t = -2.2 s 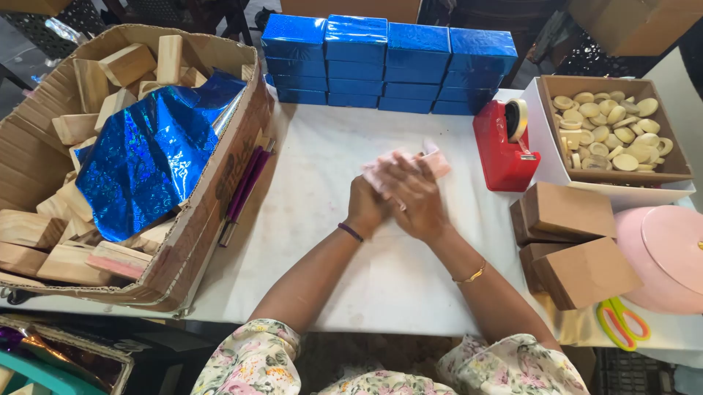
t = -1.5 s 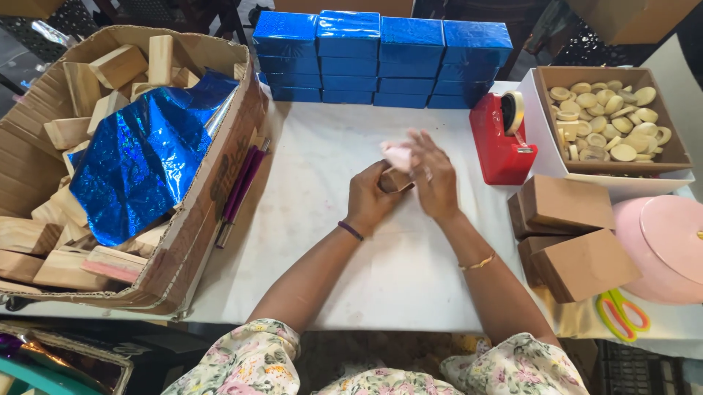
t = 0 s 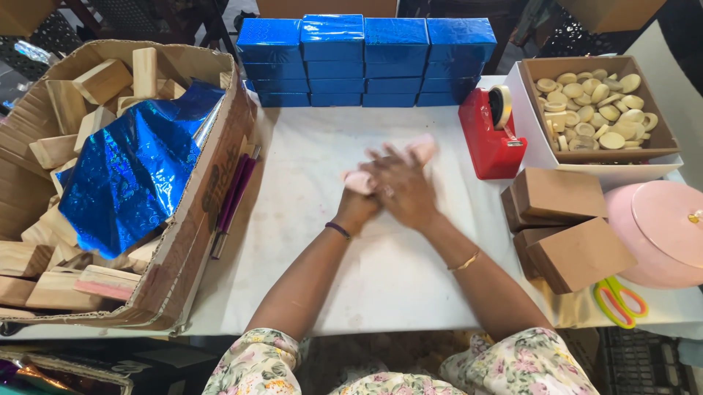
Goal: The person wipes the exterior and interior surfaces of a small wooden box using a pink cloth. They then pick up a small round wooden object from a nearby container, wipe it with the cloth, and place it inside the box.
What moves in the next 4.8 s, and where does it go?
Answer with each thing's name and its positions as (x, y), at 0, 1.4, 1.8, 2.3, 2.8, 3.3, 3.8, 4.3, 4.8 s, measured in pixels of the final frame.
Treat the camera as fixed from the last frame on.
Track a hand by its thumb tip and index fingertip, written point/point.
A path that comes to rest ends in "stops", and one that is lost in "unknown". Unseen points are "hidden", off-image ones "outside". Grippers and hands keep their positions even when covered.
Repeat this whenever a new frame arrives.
small brown wooden box: hidden hidden (394, 184) (409, 183) (413, 158) (394, 191) (404, 189) (396, 192) (389, 167)
pink cloth: (387, 168) (397, 171) (397, 157) (412, 154) (419, 170) (377, 173) (409, 163) (399, 169) (448, 148)
left hand: (386, 191)/(389, 173) (392, 198)/(394, 174) (407, 197)/(399, 171) (412, 203)/(408, 167) (398, 190)/(396, 197) (404, 198)/(394, 168) (415, 193)/(406, 181) (409, 193)/(402, 183) (391, 172)/(379, 155)
right hand: (377, 189)/(359, 168) (388, 178)/(378, 152) (413, 157)/(409, 136) (434, 142)/(422, 145) (386, 185)/(385, 179) (403, 168)/(393, 153) (428, 150)/(421, 140) (416, 155)/(408, 145) (460, 139)/(465, 120)

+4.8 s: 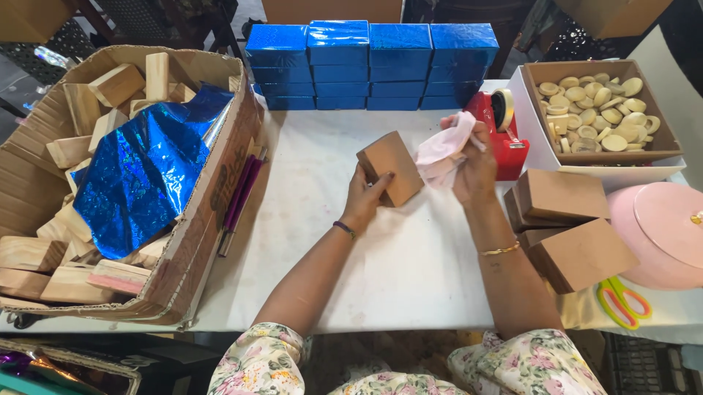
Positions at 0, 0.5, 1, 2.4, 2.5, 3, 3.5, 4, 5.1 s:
small brown wooden box: (390, 169) (376, 181) (359, 184) (376, 184) (385, 197) (364, 176) (389, 197) (387, 187) (351, 171)
pink cloth: (447, 149) (377, 151) (360, 162) (364, 170) (382, 155) (418, 181) (403, 169) (400, 157) (358, 198)
left hand: (392, 174)/(380, 158) (373, 161)/(366, 155) (336, 154)/(341, 133) (360, 162)/(379, 157) (378, 169)/(393, 153) (381, 170)/(352, 138) (395, 183)/(389, 152) (369, 164)/(389, 152) (317, 151)/(343, 143)
right hand: (459, 141)/(463, 122) (393, 181)/(382, 160) (376, 184)/(374, 169) (379, 188)/(369, 164) (395, 175)/(390, 150) (407, 174)/(412, 177) (397, 167)/(404, 160) (403, 171)/(390, 152) (369, 209)/(352, 200)

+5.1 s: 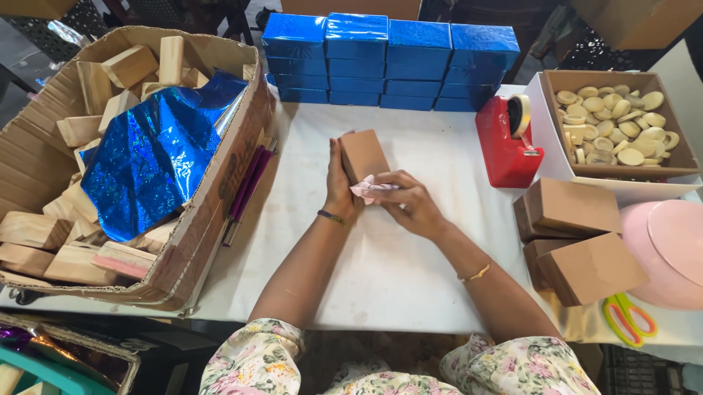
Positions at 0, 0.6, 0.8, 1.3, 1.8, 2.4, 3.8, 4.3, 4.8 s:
small brown wooden box: (365, 162) (372, 167) (374, 174) (371, 169) (390, 188) (397, 188) (396, 171) (403, 165) (393, 174)
pink cloth: (371, 190) (375, 190) (393, 179) (378, 201) (402, 166) (417, 158) (422, 164) (438, 149) (415, 163)
left hand: (332, 140)/(359, 134) (344, 141)/(370, 136) (342, 142)/(366, 133) (341, 140)/(369, 133) (367, 149)/(393, 143) (370, 150)/(397, 151) (399, 176)/(387, 141) (409, 177)/(397, 145) (402, 189)/(398, 160)
right hand: (382, 202)/(365, 192) (391, 201)/(373, 191) (398, 189)/(390, 182) (389, 214)/(377, 211) (408, 184)/(394, 168) (412, 166)/(409, 148) (422, 158)/(419, 149) (435, 146)/(435, 134) (414, 163)/(408, 154)

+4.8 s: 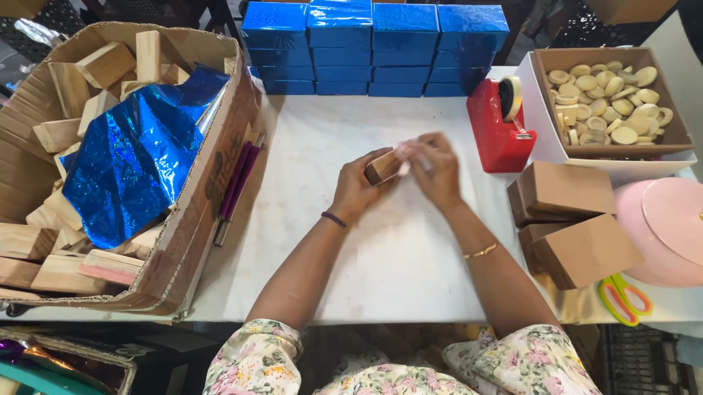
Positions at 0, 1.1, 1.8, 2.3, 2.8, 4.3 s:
small brown wooden box: (387, 167) (393, 160) (392, 160) (388, 158) (400, 166) (402, 166)
pink cloth: (408, 155) (405, 156) (404, 155) (413, 149) (392, 168) (430, 148)
left hand: (396, 181)/(391, 152) outside/(566, 384) outside (392, 178)/(356, 120) (396, 184)/(393, 161) (401, 189)/(398, 158)
right hand: (407, 154)/(401, 145) (399, 156)/(397, 147) (400, 155)/(399, 146) (409, 150)/(408, 140) (394, 171)/(388, 160) (425, 143)/(424, 136)

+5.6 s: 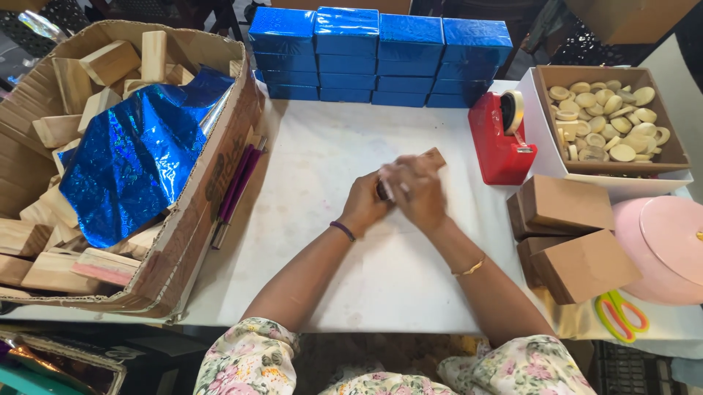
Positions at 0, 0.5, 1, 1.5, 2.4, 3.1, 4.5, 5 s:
small brown wooden box: (406, 173) (391, 180) (408, 175) (398, 177) (399, 169) (405, 176) (418, 174) (406, 184)
pink cloth: (390, 179) (394, 168) (421, 159) (411, 162) (427, 151) (395, 173) (459, 151) (415, 170)
left hand: (398, 198)/(395, 177) (404, 197)/(393, 157) outside outside (403, 192)/(396, 161) (402, 199)/(396, 180) (413, 193)/(402, 161) (414, 199)/(412, 172)
right hand: (391, 172)/(391, 165) (399, 162)/(398, 157) (415, 162)/(413, 153) (409, 164)/(407, 157) (421, 155)/(418, 144) (390, 171)/(388, 164) (454, 141)/(448, 142) (410, 163)/(410, 160)

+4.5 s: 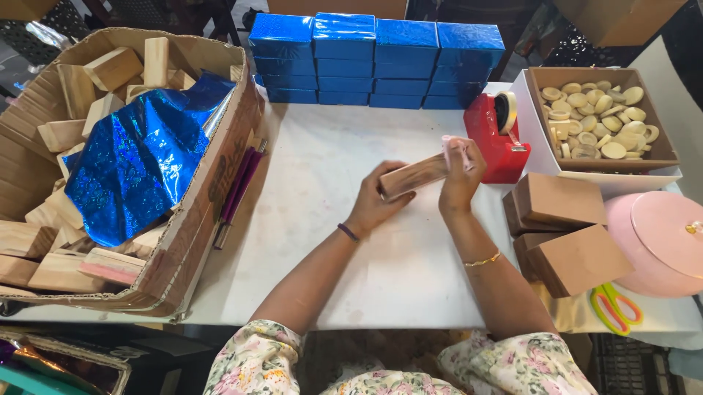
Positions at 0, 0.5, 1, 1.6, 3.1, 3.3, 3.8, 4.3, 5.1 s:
small brown wooden box: (417, 176) (406, 186) (394, 186) (392, 181) (407, 167) (399, 174) (396, 181) (393, 188) (418, 182)
pink cloth: (457, 151) (414, 171) (400, 175) hidden (392, 155) (417, 145) hidden hidden (440, 165)
left hand: (413, 194)/(401, 163) (414, 200)/(411, 173) (405, 187)/(401, 173) (402, 185)/(397, 172) (392, 179)/(397, 175) (410, 185)/(400, 158) (408, 190)/(399, 161) (405, 190)/(398, 176) (423, 195)/(415, 166)
right hand: (452, 142)/(446, 143) (409, 165)/(409, 162) (388, 175)/(394, 161) (393, 169)/(385, 160) (385, 182)/(379, 169) (413, 157)/(407, 145) (404, 167)/(392, 156) (400, 175)/(386, 159) (442, 159)/(438, 156)

